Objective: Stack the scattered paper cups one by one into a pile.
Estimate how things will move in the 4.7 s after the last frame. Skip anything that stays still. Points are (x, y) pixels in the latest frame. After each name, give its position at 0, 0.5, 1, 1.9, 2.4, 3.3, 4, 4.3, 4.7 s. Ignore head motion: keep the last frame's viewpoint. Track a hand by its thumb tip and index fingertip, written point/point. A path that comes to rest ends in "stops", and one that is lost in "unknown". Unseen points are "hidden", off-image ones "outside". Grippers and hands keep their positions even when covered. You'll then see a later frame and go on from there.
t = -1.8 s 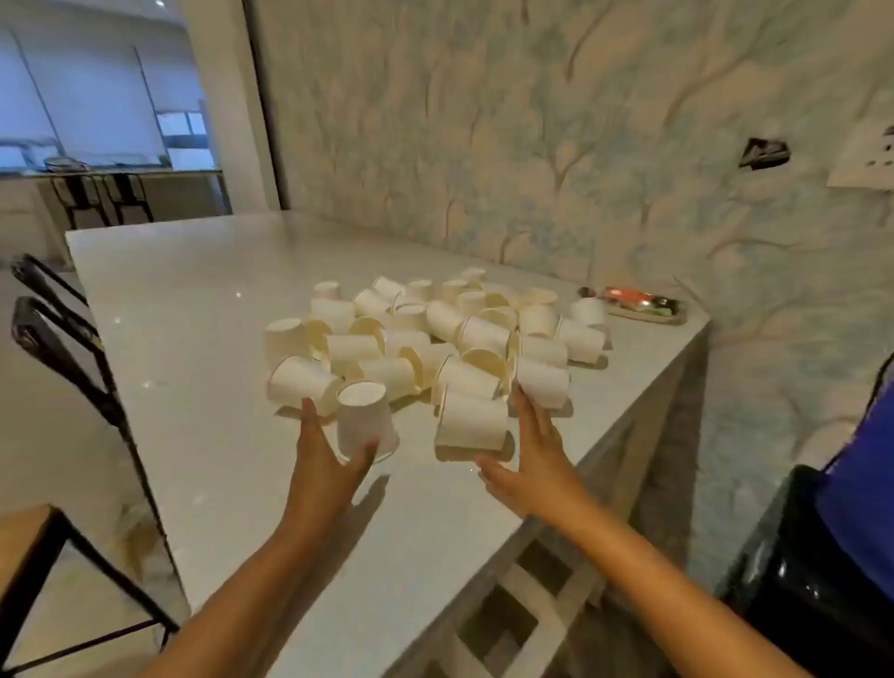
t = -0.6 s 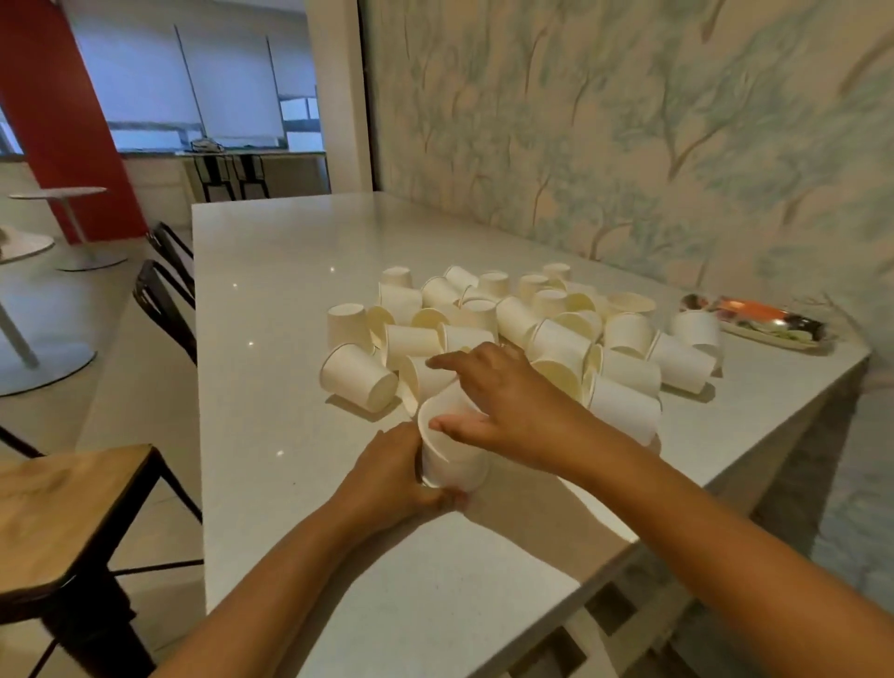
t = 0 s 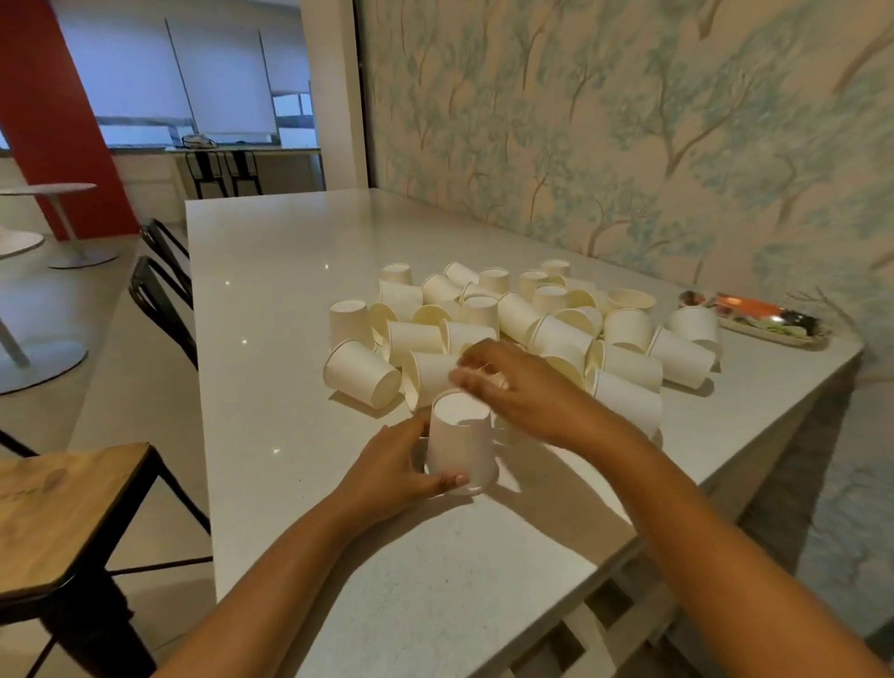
white paper cup: (530, 393) (521, 395) (514, 358) (464, 434) (465, 432) hidden hidden hidden hidden
white paper cup: (626, 405) (626, 405) (621, 400) (612, 392) (567, 381) (452, 425) (448, 426) (448, 432) hidden
white paper cup: (564, 372) (564, 372) (564, 372) (564, 372) (564, 372) (513, 440) (519, 412) (513, 365) (453, 412)
left hand: (480, 469)/(465, 407) (479, 472)/(466, 414) (487, 498)/(467, 410) (482, 480)/(473, 414) (482, 478)/(472, 409) (484, 469)/(452, 386) (479, 466)/(454, 396) (482, 471)/(456, 397) (488, 466)/(458, 395)
right hand: (449, 373)/(452, 358) (514, 422)/(521, 366) (521, 365)/(523, 311) (547, 385)/(569, 355) (551, 396)/(594, 324) (494, 418)/(497, 367) (511, 416)/(517, 365) (517, 338)/(524, 301) (434, 407)/(428, 347)

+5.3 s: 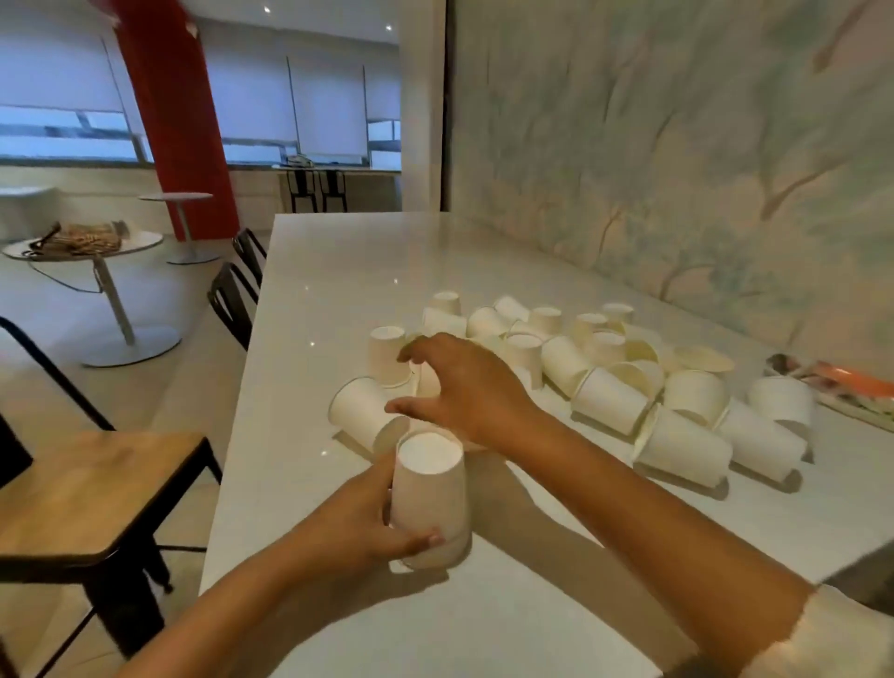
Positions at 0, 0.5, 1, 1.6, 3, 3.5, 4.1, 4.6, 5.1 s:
white paper cup: (430, 545) (356, 522) (418, 503) (433, 492) (425, 485) (411, 481) (411, 479) (411, 476) (424, 482)
white paper cup: (429, 488) (348, 459) (412, 441) hidden hidden hidden hidden hidden hidden
white paper cup: (367, 415) (363, 407) (465, 344) (434, 422) hidden hidden hidden hidden hidden
white paper cup: (459, 419) (459, 419) (459, 419) (459, 419) (459, 419) (488, 419) (525, 358) (425, 398) (437, 423)
white paper cup: (517, 413) (517, 413) (517, 413) (517, 413) (430, 419) (419, 422) (421, 421) hidden hidden
left hand: (452, 529)/(436, 446) (370, 506)/(353, 426) (431, 500)/(436, 426) (448, 482)/(453, 413) (421, 465)/(433, 390) (417, 457)/(422, 395) (420, 456)/(422, 398) (419, 453)/(422, 396) (428, 458)/(420, 410)
right hand: (384, 400)/(398, 354) (367, 434)/(367, 359) (477, 338)/(477, 283) (420, 419)/(416, 365) (420, 440)/(415, 346) (479, 436)/(479, 373) (511, 362)/(533, 335) (394, 388)/(415, 344) (490, 390)/(505, 351)

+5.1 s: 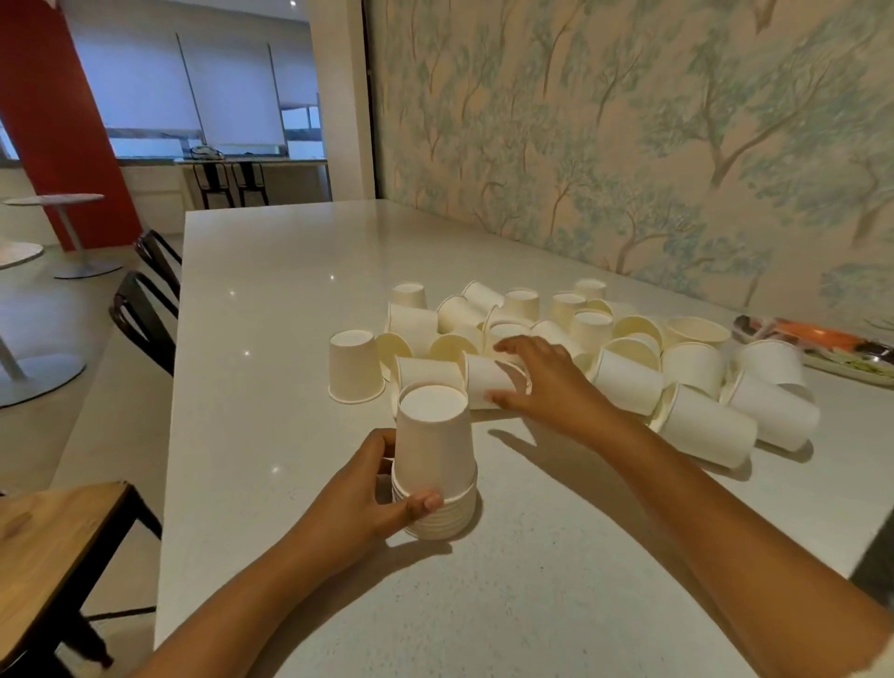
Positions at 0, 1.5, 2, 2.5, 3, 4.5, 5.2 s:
white paper cup: (439, 523) (439, 521) (399, 489) (398, 487) (423, 497) (356, 447) (368, 437)
white paper cup: (494, 382) (433, 426) (392, 402) (391, 403) hidden hidden hidden
white paper cup: (427, 375) (427, 375) (433, 386) (447, 319) (416, 407) (346, 373) (361, 368)
white paper cup: (355, 366) (355, 366) (355, 366) (355, 366) (355, 366) (404, 274) (385, 298)
left hand: (441, 493)/(417, 431) (445, 495)/(419, 420) (415, 464)/(372, 409) (410, 464)/(370, 403) (435, 468)/(392, 404) (368, 410)/(321, 379) (365, 409)/(365, 368)
right hand: (487, 392)/(496, 344) (427, 381)/(429, 385) (411, 411)/(412, 351) (474, 297)/(479, 286) (406, 373)/(403, 368) (400, 233)/(417, 213) (371, 271)/(381, 248)

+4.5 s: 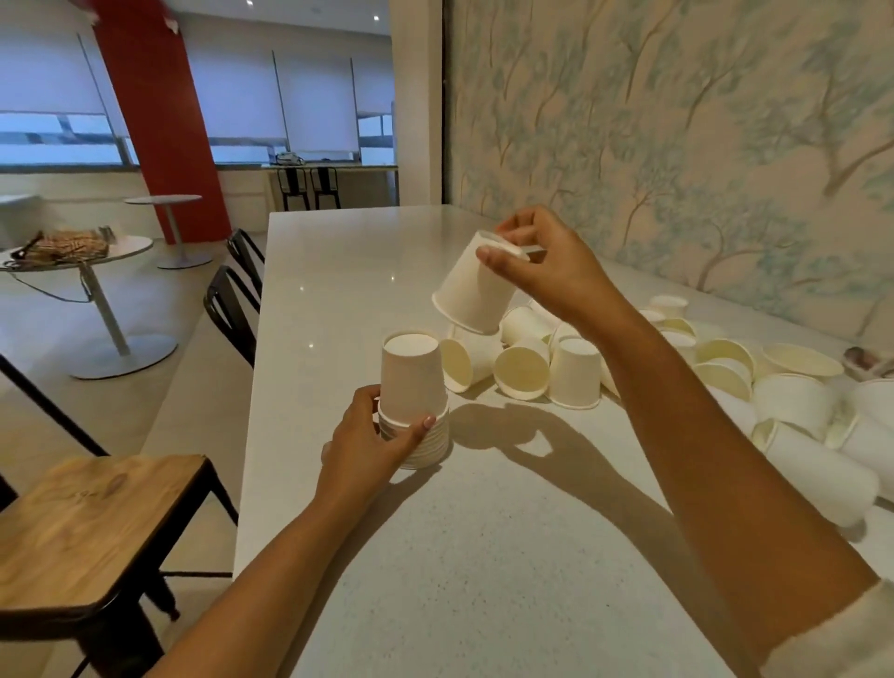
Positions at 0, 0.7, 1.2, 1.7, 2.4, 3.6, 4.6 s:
white paper cup: (418, 452) (430, 444) (442, 438) (449, 447) stops
white paper cup: (479, 284) (460, 308) (447, 339) (448, 370) (447, 368) hidden hidden
white paper cup: (522, 369) (522, 369) (522, 369) (522, 369) (497, 323) (447, 357) (446, 357)
white paper cup: (468, 361) (468, 361) (468, 361) (468, 361) (468, 361) (468, 361) (478, 324)
left hand: (433, 417)/(388, 381) (431, 416)/(430, 374) (435, 407)/(440, 371) (444, 423)/(447, 379) (442, 421)/(445, 377) (442, 418)/(447, 380) (449, 408)/(445, 377)
right hand: (478, 243)/(496, 223) (448, 279)/(458, 256) (438, 319)/(440, 285) (496, 310)/(506, 298) (490, 301)/(501, 292) (481, 333)/(502, 319) (498, 316)/(480, 310)

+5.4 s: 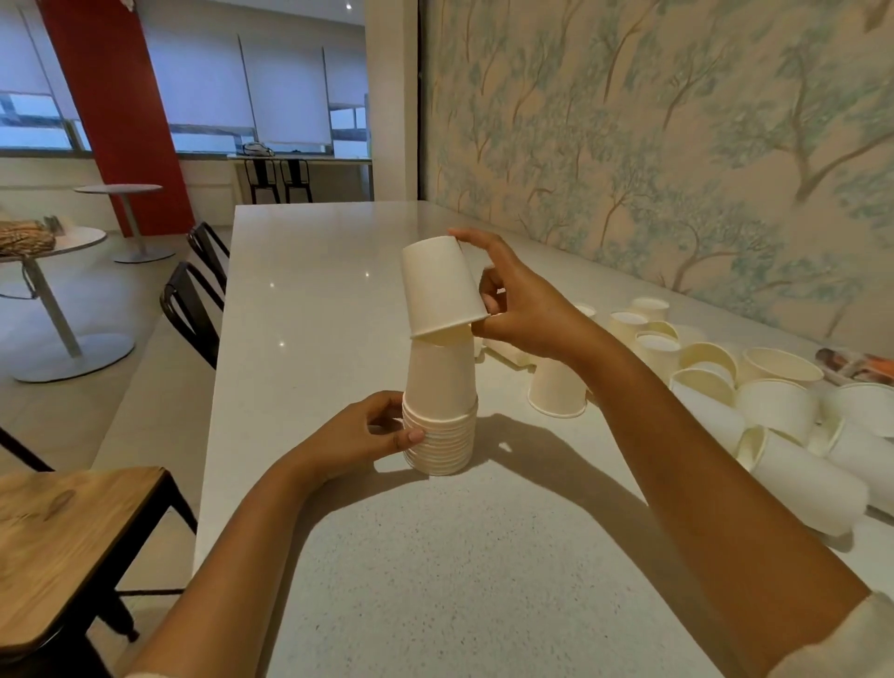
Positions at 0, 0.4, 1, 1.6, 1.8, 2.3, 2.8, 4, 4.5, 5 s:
white paper cup: (441, 460) (451, 467) (450, 467) (457, 464) (456, 463) (456, 461) (455, 461) (473, 471) (481, 475) (490, 479)
white paper cup: (441, 375) (450, 392) hidden hidden hidden hidden hidden hidden hidden hidden
white paper cup: (441, 287) (450, 317) (452, 369) (461, 365) (461, 364) (459, 364) hidden hidden hidden hidden
white paper cup: (559, 386) (559, 386) (559, 386) (551, 378) (549, 380) (535, 302) (461, 358) (488, 367) hidden hidden
white paper cup: (616, 380) (616, 380) (616, 380) (616, 380) (616, 380) (616, 380) hidden (561, 292) (495, 368) (503, 370)
white paper cup: (806, 481) (806, 481) (806, 481) (806, 481) (806, 481) (806, 481) (806, 481) (806, 481) (806, 481) (782, 475)
left hand: (425, 426)/(426, 394) (424, 426)/(425, 397) (426, 427)/(425, 397) (471, 423)/(439, 348) (472, 406)/(444, 362) (462, 414)/(444, 366) (465, 407)/(443, 366) (486, 417)/(465, 374) (497, 439)/(476, 379) (496, 445)/(482, 385)
right hand: (456, 327)/(451, 230) (488, 355)/(458, 267) (539, 325)/(523, 281) (514, 346)/(518, 308) (518, 368)/(520, 324) (527, 275)/(533, 245) (416, 349)/(409, 297) (551, 266)/(546, 226) (461, 377)/(476, 317) (730, 476)/(777, 412)

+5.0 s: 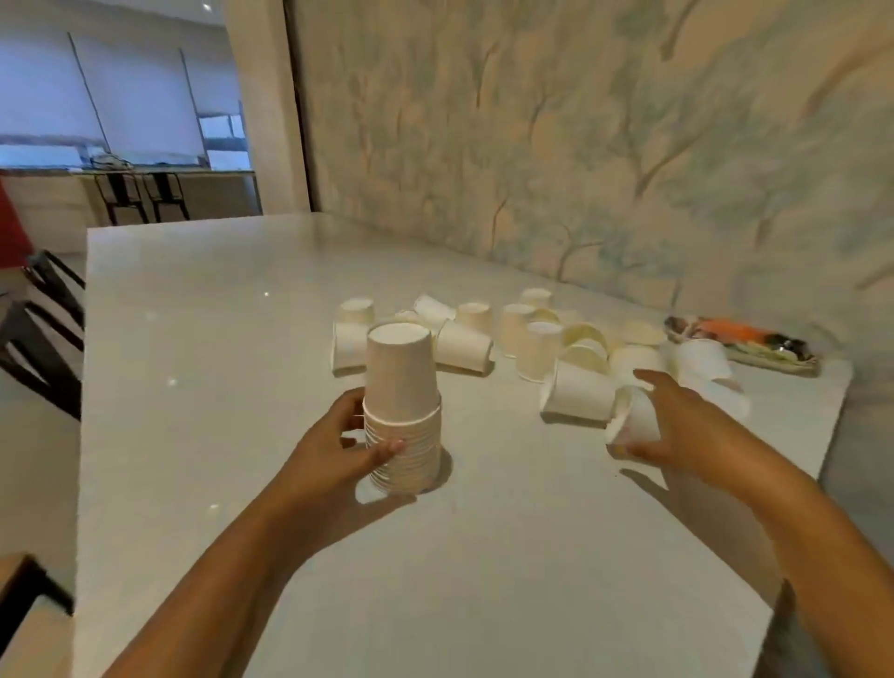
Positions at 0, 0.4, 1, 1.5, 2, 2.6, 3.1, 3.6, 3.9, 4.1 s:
white paper cup: (405, 477) (416, 483) (423, 489) (425, 490) stops
white paper cup: (643, 422) (605, 407) (424, 362) (423, 374) (422, 373) hidden hidden hidden hidden hidden
white paper cup: (578, 391) (575, 390) (572, 389) (570, 389) (504, 320) (419, 368) (426, 365) (426, 365) (425, 365) (422, 379)
white paper cup: (719, 400) (719, 400) (719, 400) (719, 400) (719, 400) (719, 400) (699, 403) (679, 407) (571, 361) (487, 318)
left hand: (406, 443)/(387, 389) (413, 443)/(393, 390) (423, 447)/(407, 391) (422, 445)/(405, 396) (422, 447)/(407, 394) (420, 442)/(405, 386) (422, 448)/(406, 397) (425, 447)/(407, 400) (431, 442)/(412, 398) (441, 445)/(415, 401)
right hand: (608, 432)/(636, 372) (600, 426)/(618, 376) (395, 340)/(411, 307) (533, 358)/(565, 351) (485, 328)/(492, 275) (362, 380)/(360, 310) (635, 386)/(680, 341) (660, 439)/(698, 380) (556, 371)/(582, 317) (485, 311)/(498, 245)

